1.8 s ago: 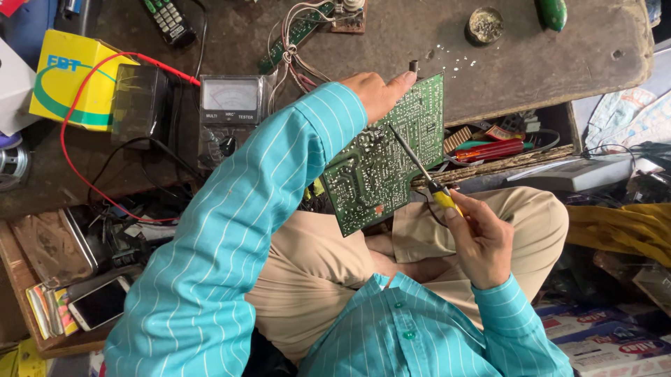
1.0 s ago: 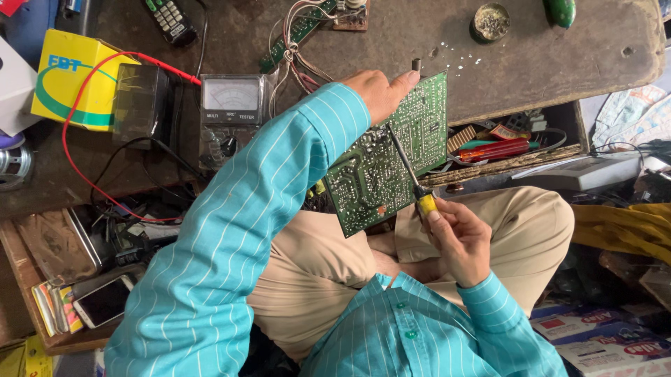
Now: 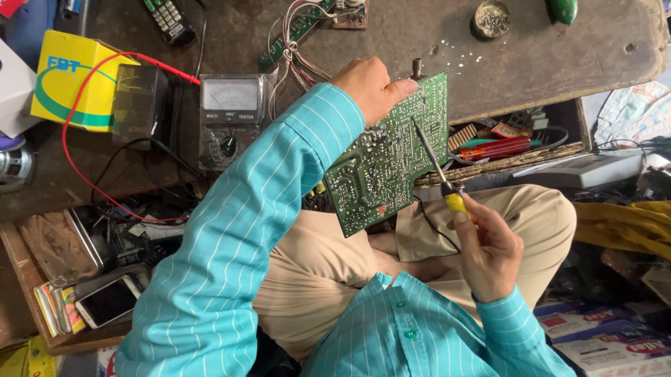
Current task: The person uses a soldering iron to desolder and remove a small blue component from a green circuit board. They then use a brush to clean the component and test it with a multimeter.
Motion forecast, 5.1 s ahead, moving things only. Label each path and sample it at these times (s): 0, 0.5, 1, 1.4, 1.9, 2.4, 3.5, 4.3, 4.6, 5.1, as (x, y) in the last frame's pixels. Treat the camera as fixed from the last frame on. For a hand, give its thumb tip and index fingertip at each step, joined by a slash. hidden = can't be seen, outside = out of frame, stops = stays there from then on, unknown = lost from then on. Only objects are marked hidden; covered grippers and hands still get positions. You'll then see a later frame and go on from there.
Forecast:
yellow-handled soldering iron: (453, 199) (441, 198) (428, 202) (428, 198) (431, 198) (448, 200) (424, 205) (424, 205) (425, 204) (491, 197)
left hand: (415, 87)/(372, 101) (415, 87)/(372, 101) (416, 88)/(374, 104) (413, 86)/(379, 102) (412, 88)/(394, 94) (414, 87)/(397, 95) (421, 87)/(398, 97) (411, 88)/(369, 103) stops
right hand: (460, 218)/(463, 198) (451, 215)/(451, 197) (440, 216)/(429, 205) (436, 215)/(436, 199) (439, 214)/(439, 198) (458, 216)/(460, 196) (435, 220)/(427, 207) (434, 219)/(429, 205) (434, 219)/(429, 205) (499, 214)/(503, 193)

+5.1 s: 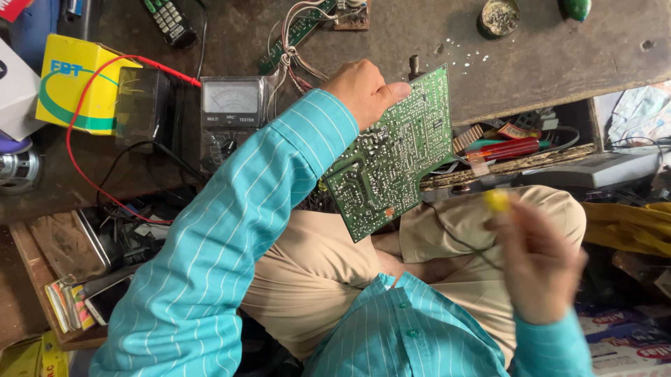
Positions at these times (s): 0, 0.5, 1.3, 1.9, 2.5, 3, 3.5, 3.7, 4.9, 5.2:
yellow-handled soldering iron: (495, 199) (484, 192) (445, 198) (435, 202) (440, 204) (517, 180) (444, 212) (441, 209) (426, 210) (429, 210)
left hand: (410, 89)/(368, 104) (410, 82)/(370, 100) (409, 87)/(369, 103) (412, 83)/(373, 109) (413, 82)/(373, 107) (408, 85)/(378, 100) (377, 109)/(378, 115) (381, 112)/(382, 117) (373, 121)/(367, 114) (373, 125)/(373, 121)
right hand: (503, 217)/(508, 195) (498, 206)/(504, 191) (458, 215)/(457, 197) (444, 218)/(444, 200) (449, 221)/(449, 203) (525, 191)/(530, 177) (455, 227)/(458, 208) (451, 224)/(453, 205) (435, 225)/(432, 207) (437, 224)/(434, 206)

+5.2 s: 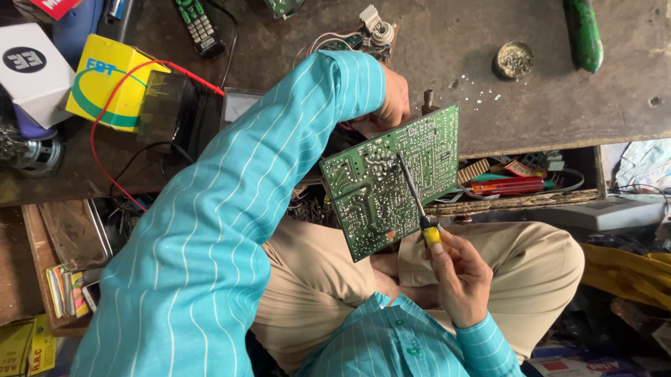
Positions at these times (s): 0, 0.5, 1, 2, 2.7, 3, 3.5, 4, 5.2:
yellow-handled soldering iron: (431, 234) (435, 234) (438, 235) (456, 229) (476, 204) (483, 198) (483, 202) (459, 228) (434, 241)
left hand: (383, 146)/(383, 142) (392, 141)/(402, 135) (393, 142)/(405, 132) (393, 143)/(403, 134) (393, 147)/(405, 136) (392, 147)/(398, 142) (392, 144)/(406, 128) (394, 144)/(406, 127) (378, 140)/(401, 136)
right hand: (438, 248)/(437, 230) (444, 250)/(446, 229) (444, 250)/(448, 229) (465, 246)/(469, 227) (491, 222)/(488, 197) (502, 223)/(494, 197) (502, 228)/(492, 200) (468, 246)/(475, 226) (440, 258)/(441, 238)

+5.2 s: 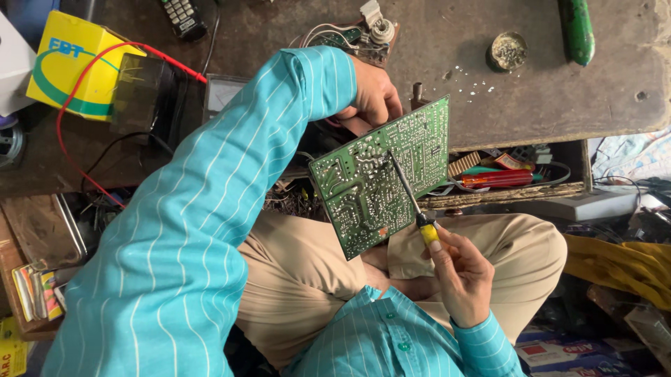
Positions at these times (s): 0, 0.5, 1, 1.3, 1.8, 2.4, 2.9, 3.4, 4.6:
yellow-handled soldering iron: (428, 230) (427, 228) (445, 228) (439, 227) (445, 229) (448, 225) (448, 226) (448, 227) (446, 234)
left hand: (373, 128)/(395, 125) (386, 137)/(394, 128) (386, 133)/(398, 120) (385, 133)/(398, 121) (387, 136)/(401, 121) (392, 137)/(404, 127) (392, 137)/(403, 129) (393, 139)/(403, 129) (386, 145)/(387, 130)
right hand: (435, 247)/(435, 227) (434, 245)/(434, 226) (453, 246)/(459, 226) (446, 243)/(452, 225) (449, 246)/(460, 227) (452, 244)/(460, 225) (450, 245)/(460, 228) (450, 250)/(460, 229) (450, 254)/(457, 233)

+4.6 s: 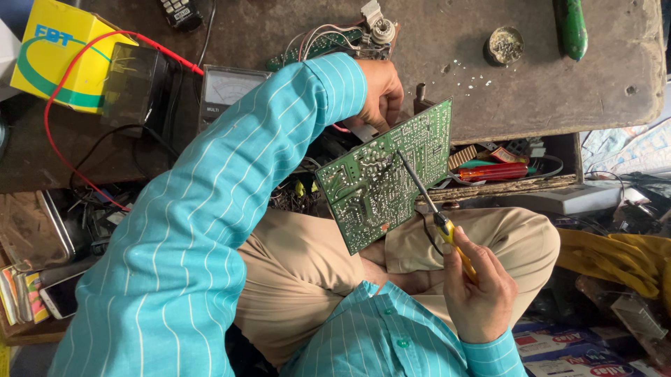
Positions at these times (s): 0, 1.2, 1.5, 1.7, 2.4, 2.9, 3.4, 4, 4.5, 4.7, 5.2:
yellow-handled soldering iron: (447, 228) (453, 226) (444, 225) (441, 223) (422, 228) (412, 228) (409, 228) (416, 229) (424, 229) (421, 226) (416, 226)
left hand: (386, 140)/(386, 125) (423, 108)/(397, 111) (422, 109)/(397, 116) (423, 109)/(398, 116) (422, 106)/(400, 113) (423, 104)/(376, 113) (400, 100)/(357, 138) (406, 92)/(364, 139) (408, 94)/(362, 135) (409, 94)/(362, 137) (400, 96)/(376, 117)
right hand: (451, 249)/(458, 228) (459, 245)/(469, 225) (450, 246)/(458, 224) (449, 244)/(456, 224) (430, 244)/(426, 231) (419, 244)/(416, 228) (416, 244)/(417, 225) (422, 246)/(424, 227) (431, 246)/(434, 227) (429, 245)/(432, 225) (423, 244)/(425, 227)

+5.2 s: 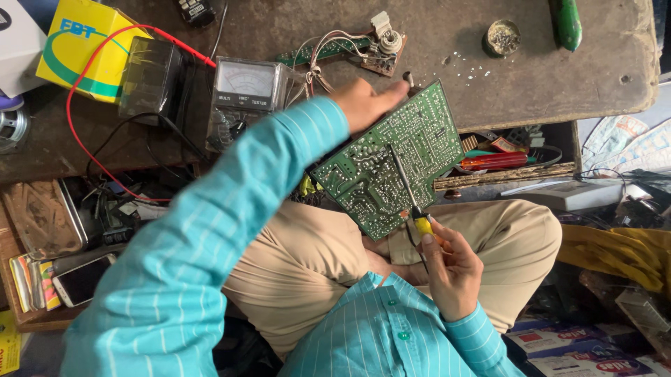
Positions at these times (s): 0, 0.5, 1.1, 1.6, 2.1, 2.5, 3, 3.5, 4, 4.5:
left hand: (406, 94)/(382, 116) (374, 135)/(386, 136) (371, 129)/(387, 129) (382, 131)/(397, 123) (383, 132)/(399, 121) (382, 133)/(401, 119) (388, 138)/(397, 120) (372, 134)/(399, 123) (380, 130)/(392, 118) (422, 99)/(389, 106)

